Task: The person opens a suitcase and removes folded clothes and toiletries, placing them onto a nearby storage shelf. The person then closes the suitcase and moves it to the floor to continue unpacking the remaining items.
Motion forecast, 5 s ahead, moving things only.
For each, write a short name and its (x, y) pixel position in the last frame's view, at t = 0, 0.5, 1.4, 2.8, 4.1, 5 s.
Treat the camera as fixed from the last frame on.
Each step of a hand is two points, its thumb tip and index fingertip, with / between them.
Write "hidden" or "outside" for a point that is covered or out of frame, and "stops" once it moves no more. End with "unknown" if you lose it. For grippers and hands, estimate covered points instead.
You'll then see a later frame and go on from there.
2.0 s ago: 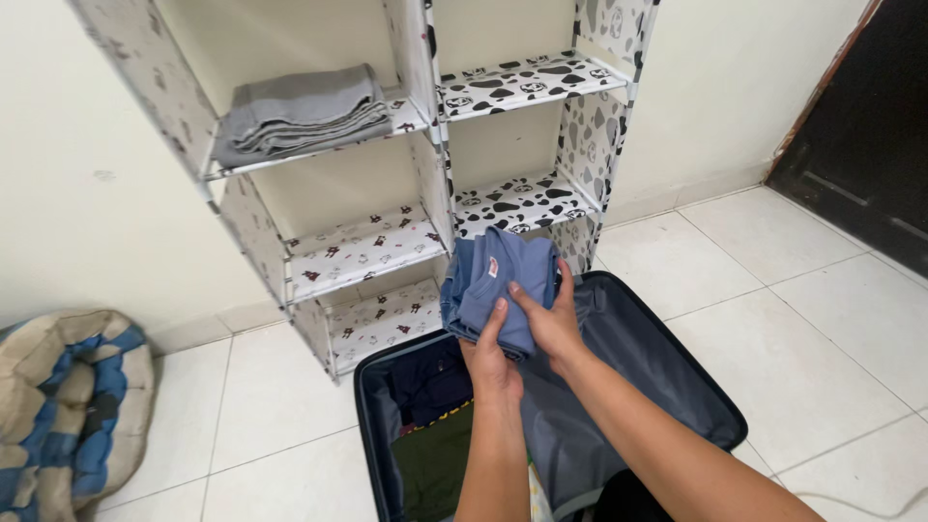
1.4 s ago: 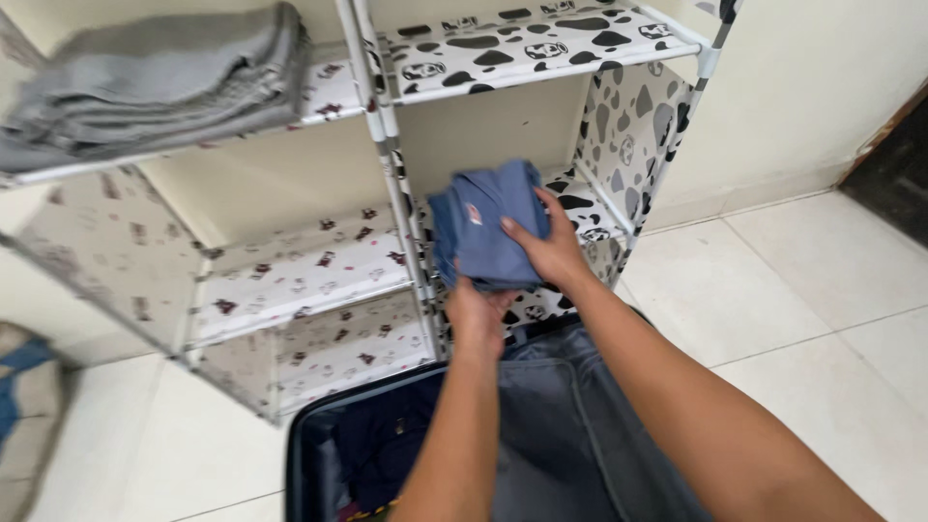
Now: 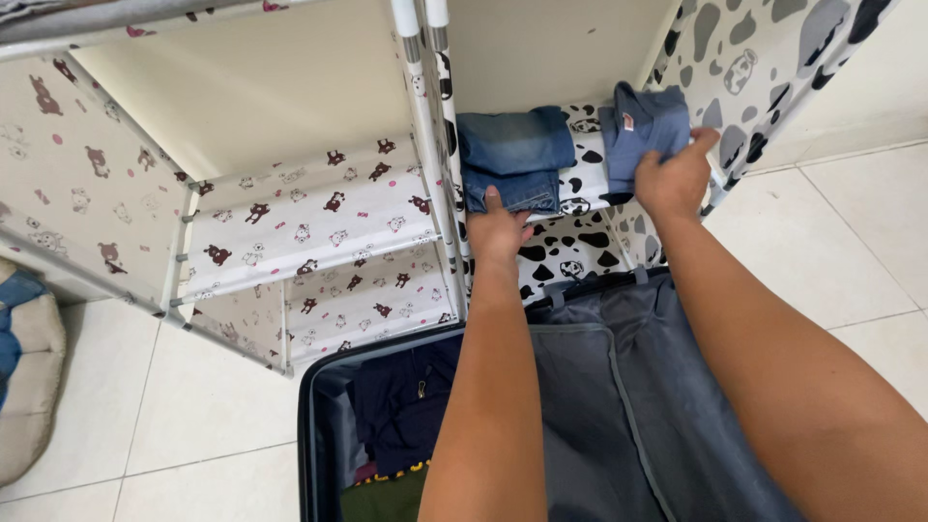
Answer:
folded light blue shirt: (645, 133) (644, 136) (604, 146) (587, 145) stops
stack of folded shirts, olive green outermost: (384, 496) (384, 496) (384, 496) (430, 502) outside (544, 304)
left hand: (491, 188)/(497, 200) (512, 185)/(505, 196) (510, 188)/(522, 216) (389, 509)/(354, 497) outside/(204, 462) (376, 290)/(483, 210)
right hand: (654, 159)/(696, 136) (579, 184)/(594, 161) (612, 170)/(639, 139) (403, 521)/(388, 454) outside/(297, 475) (816, 310)/(682, 262)

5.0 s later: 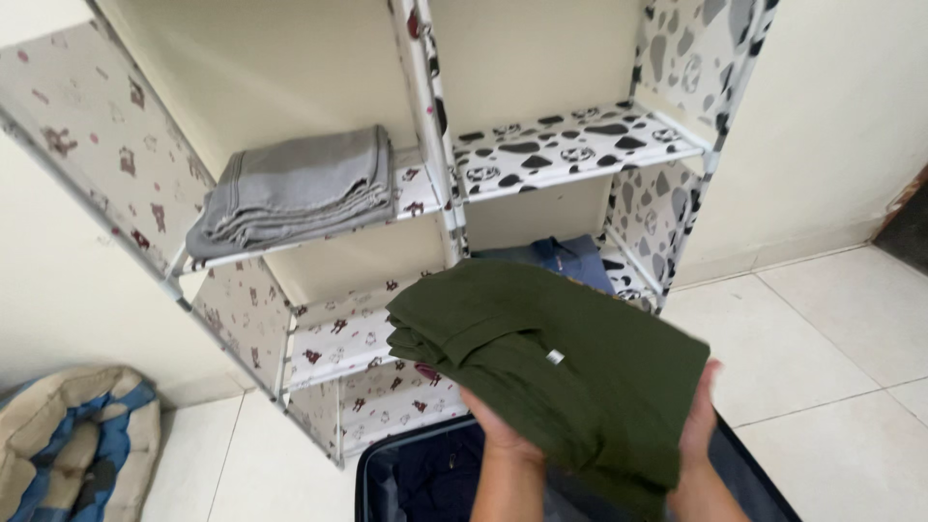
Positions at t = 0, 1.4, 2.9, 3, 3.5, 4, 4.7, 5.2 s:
stack of folded shirts, olive green outermost: (551, 362) (550, 110) (550, 130) (558, 132) (549, 93) stops
folded navy zip garment: (439, 476) (439, 476) (439, 476) (439, 476) (439, 476) (439, 476) (435, 433) (445, 443)
left hand: (454, 351)/(511, 306) (547, 160)/(458, 115) (521, 168)/(516, 123) (521, 175)/(515, 122) (505, 247)/(502, 209) (418, 450)/(405, 438) (411, 428)/(392, 445) (421, 465)/(394, 471)
right hand: (718, 361)/(643, 337) (592, 151)/(642, 89) (609, 153)/(630, 123) (611, 152)/(628, 135) (608, 166)/(640, 134) (450, 409)/(457, 424) (472, 390)/(477, 412) (470, 446)/(508, 442)

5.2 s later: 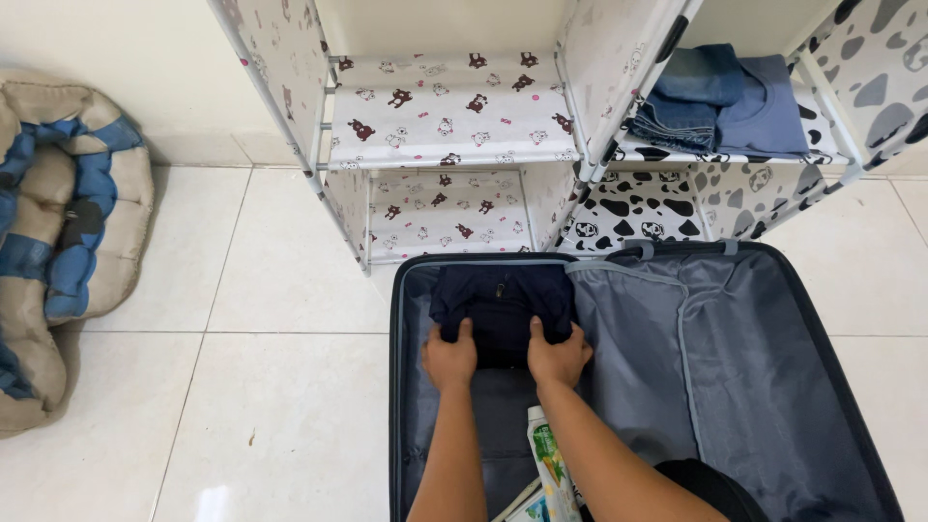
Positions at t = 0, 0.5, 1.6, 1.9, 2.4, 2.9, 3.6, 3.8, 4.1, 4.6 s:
folded navy zip garment: (502, 309) (506, 310) outside outside outside outside stops
folded black T-shirt with white logo: hidden (535, 331) (535, 331) (535, 331) (535, 331) (535, 331) (504, 312) (505, 303) (504, 305) (496, 296)
left hand: (471, 326)/(436, 324) (448, 298)/(453, 306) outside outside outside outside (498, 307)/(470, 307) (489, 314)/(437, 340) (472, 313)/(439, 366) (416, 317)/(449, 295)
right hand: (536, 320)/(575, 322) (549, 282)/(545, 278) outside outside outside outside (524, 310)/(534, 310) (550, 325)/(553, 354) (548, 307)/(556, 331) (552, 294)/(544, 304)

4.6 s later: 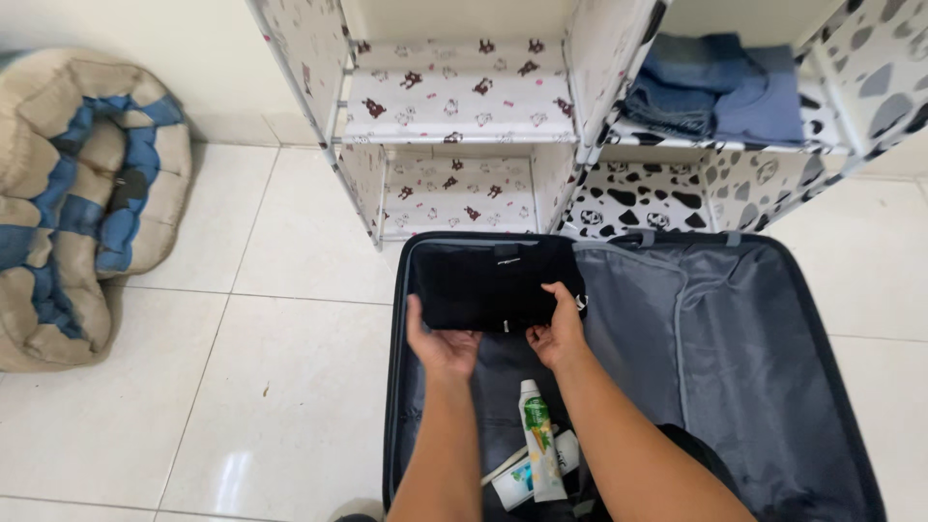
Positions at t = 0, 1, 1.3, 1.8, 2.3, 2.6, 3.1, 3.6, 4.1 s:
folded black T-shirt with white logo: (497, 284) (840, 16) hidden hidden hidden hidden hidden hidden hidden
left hand: (411, 297)/(445, 278) outside unknown
right hand: (545, 282)/(538, 293) outside unknown

